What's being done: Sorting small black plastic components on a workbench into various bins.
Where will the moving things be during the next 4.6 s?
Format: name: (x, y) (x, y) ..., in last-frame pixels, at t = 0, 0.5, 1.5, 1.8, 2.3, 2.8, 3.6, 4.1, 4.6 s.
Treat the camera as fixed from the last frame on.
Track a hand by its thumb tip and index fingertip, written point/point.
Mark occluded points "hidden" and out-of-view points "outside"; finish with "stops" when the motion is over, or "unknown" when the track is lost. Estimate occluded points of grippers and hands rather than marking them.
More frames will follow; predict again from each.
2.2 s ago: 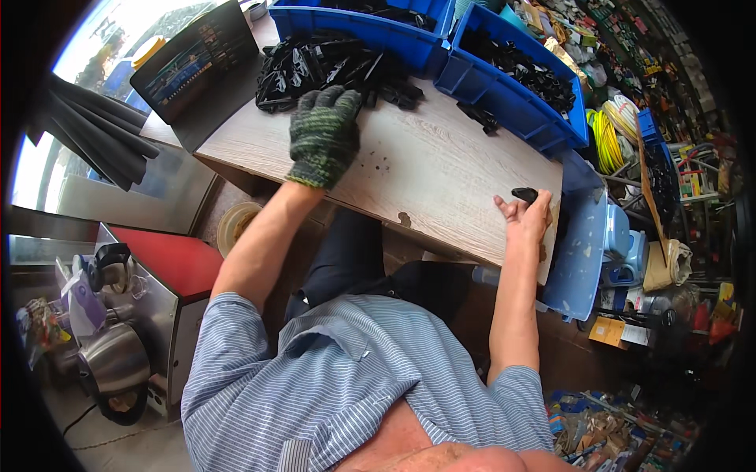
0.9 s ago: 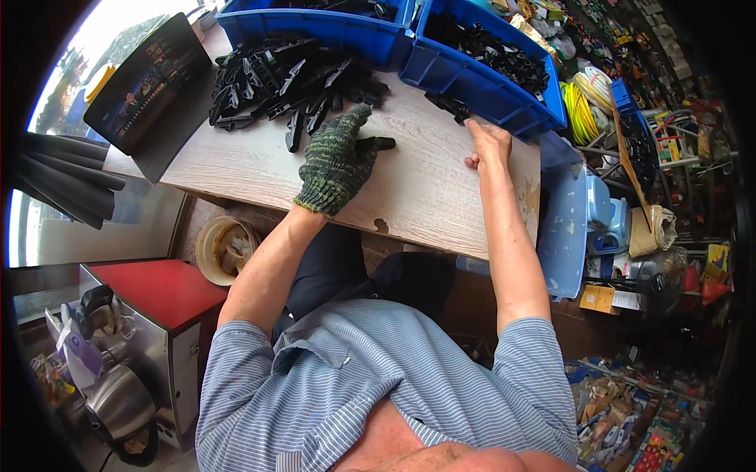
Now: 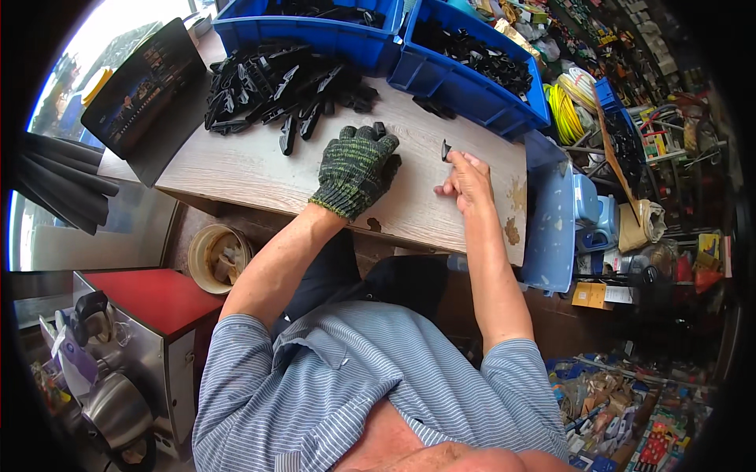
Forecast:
black plastic clip: (380, 130) (382, 133) (397, 145) (402, 149) (436, 181) (444, 182) (442, 182) (455, 176) (467, 170)
small black plastic piece: (445, 150) (442, 157) (435, 172) (440, 169) (443, 169) (448, 176) hidden hidden hidden
left hand: (393, 162)/(390, 146) (426, 169)/(428, 153) (400, 151)/(393, 133) (389, 160)/(394, 145) (422, 182)/(424, 171) (430, 167)/(429, 152) (427, 191)/(426, 164) (448, 180)/(437, 162) (437, 175)/(428, 154)
right hand: (449, 151)/(449, 157) (437, 163)/(430, 177) (444, 162)/(435, 176) (450, 160)/(440, 178) (455, 163)/(443, 175) (459, 169)/(451, 184) (455, 169)/(446, 188) (454, 169)/(446, 189) (489, 162)/(476, 174)

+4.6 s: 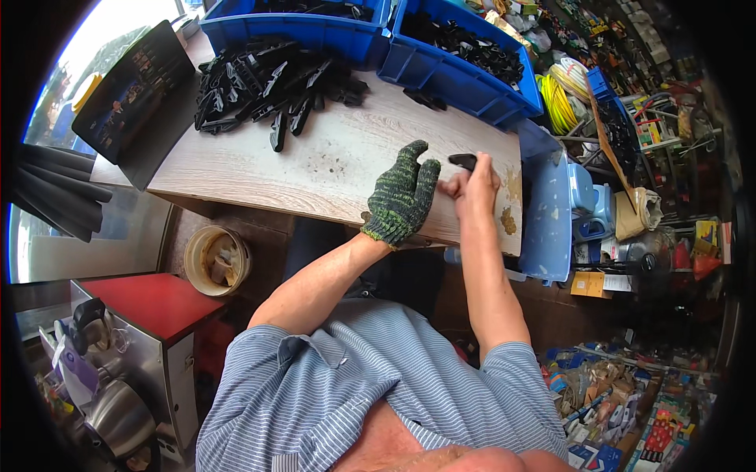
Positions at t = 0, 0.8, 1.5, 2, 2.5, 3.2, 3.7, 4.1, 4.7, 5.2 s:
small black plastic piece: hidden (445, 103) (438, 148) (430, 155) (421, 162) (428, 161) (430, 159) (434, 162) hidden hidden
black plastic clip: (278, 131) (278, 131) (278, 131) (278, 131) (278, 131) (312, 141) (338, 149) (426, 172) (437, 174) (445, 175)
left hand: (432, 166)/(422, 145) (442, 182)/(440, 164) (430, 159)/(429, 134) (428, 151)/(423, 142) (376, 144)/(368, 130) (282, 125)/(269, 127) (334, 158)/(325, 150) (411, 170)/(414, 167) (442, 170)/(430, 150) (393, 164)/(400, 142)
right hand: (484, 152)/(471, 165) (428, 99)/(441, 99) (440, 142)/(437, 152) (433, 148)/(425, 160) (428, 150)/(420, 167) (437, 150)/(426, 168) (442, 148)/(428, 166) (447, 152)/(429, 163) (448, 161)/(439, 177) (468, 159)/(457, 175)

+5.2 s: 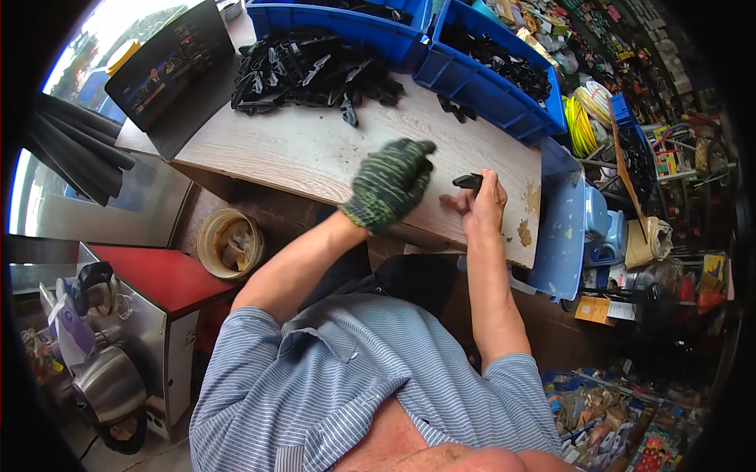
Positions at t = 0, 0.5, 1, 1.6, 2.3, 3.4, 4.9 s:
black plastic clip: (350, 111) hidden hidden hidden (415, 145) (391, 135) hidden
small black plastic piece: hidden hidden hidden (464, 115) (466, 116) (433, 158) hidden
left hand: (420, 164)/(428, 145) (373, 137)/(387, 120) (408, 149)/(423, 132) (414, 147)/(417, 130) (409, 135)/(413, 118) (423, 145)/(425, 137) (452, 167)/(450, 145)
right hand: (490, 168)/(479, 182) (545, 174)/(539, 182) (467, 123)/(474, 129) (459, 114)/(461, 120) (462, 120)/(463, 124) (440, 154)/(425, 161) (465, 159)/(457, 177)

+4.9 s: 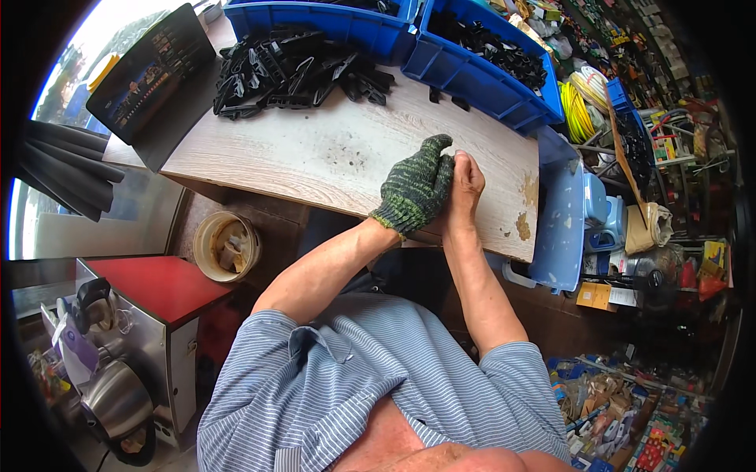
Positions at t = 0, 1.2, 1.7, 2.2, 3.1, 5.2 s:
black plastic clip: hidden (438, 166) (508, 159) hidden hidden hidden
black plastic clip: hidden hidden (389, 128) (414, 158) (413, 146) (432, 165)
small black plastic piece: (461, 104) (461, 104) (461, 104) (461, 104) (466, 111) (442, 156)
left hand: (446, 162)/(443, 139) (367, 124)/(384, 107) (379, 122)/(367, 120) (406, 163)/(403, 156) (401, 140)/(400, 129) (420, 161)/(420, 151)
right hand: (459, 153)/(451, 172) (460, 151)/(450, 164) (526, 152)/(511, 160) (517, 144)/(514, 152) (466, 108)/(466, 113) (455, 147)/(443, 168)

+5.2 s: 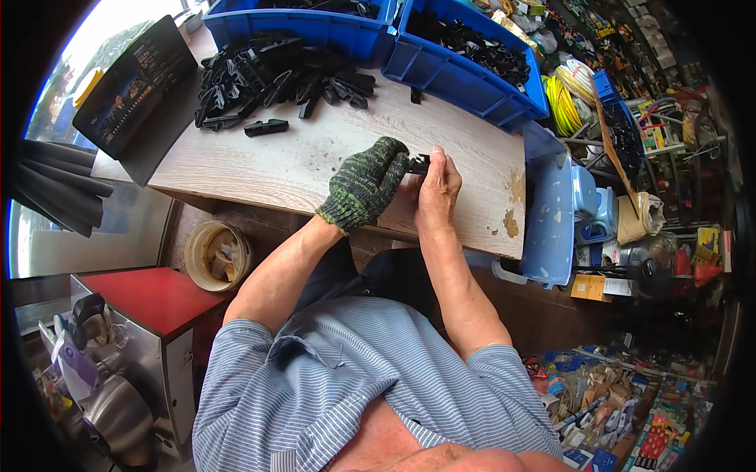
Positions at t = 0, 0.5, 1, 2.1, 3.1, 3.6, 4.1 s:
black plastic clip: (416, 166) (440, 162) (461, 158) hidden hidden hidden hidden
black plastic clip: (266, 127) (266, 127) hidden hidden hidden (363, 137) (373, 144)
small black plastic piece: (416, 96) (416, 96) (416, 96) (416, 96) (394, 127) (402, 139) (411, 153)
left hand: (403, 163)/(403, 153) (424, 165)/(421, 137) (307, 126)/(289, 108) (357, 159)/(364, 138) (374, 152)/(369, 133) (377, 165)/(376, 145) (361, 150)/(364, 137)
right hand: (438, 147)/(427, 169) (432, 148)/(431, 168) (480, 147)/(468, 159) (429, 96)/(438, 110) (403, 121)/(398, 137) (382, 141)/(390, 163) (424, 143)/(413, 163)

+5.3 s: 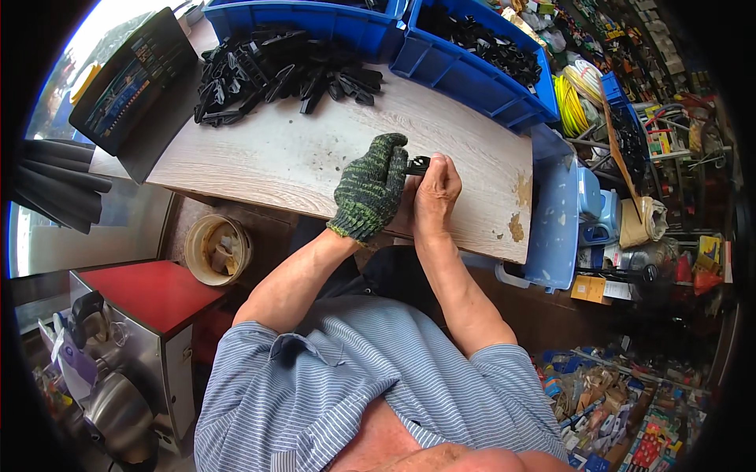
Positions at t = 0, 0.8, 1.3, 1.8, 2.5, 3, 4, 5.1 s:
black plastic clip: (416, 168) (530, 177) hidden hidden hidden hidden hidden hidden
left hand: (401, 158)/(401, 143) (423, 174)/(420, 152) (428, 181)/(426, 160) (427, 184)/(427, 164) (454, 122)/(469, 100) (482, 58)/(497, 54) (422, 25)/(434, 23) (477, 62)/(488, 54)
right hand: (434, 155)/(426, 173) (553, 175)/(540, 180) (576, 211)/(562, 211) (532, 177)/(521, 182) (519, 125)/(508, 126) (510, 118)/(501, 120) (514, 117)/(502, 121) (505, 120)/(496, 121)

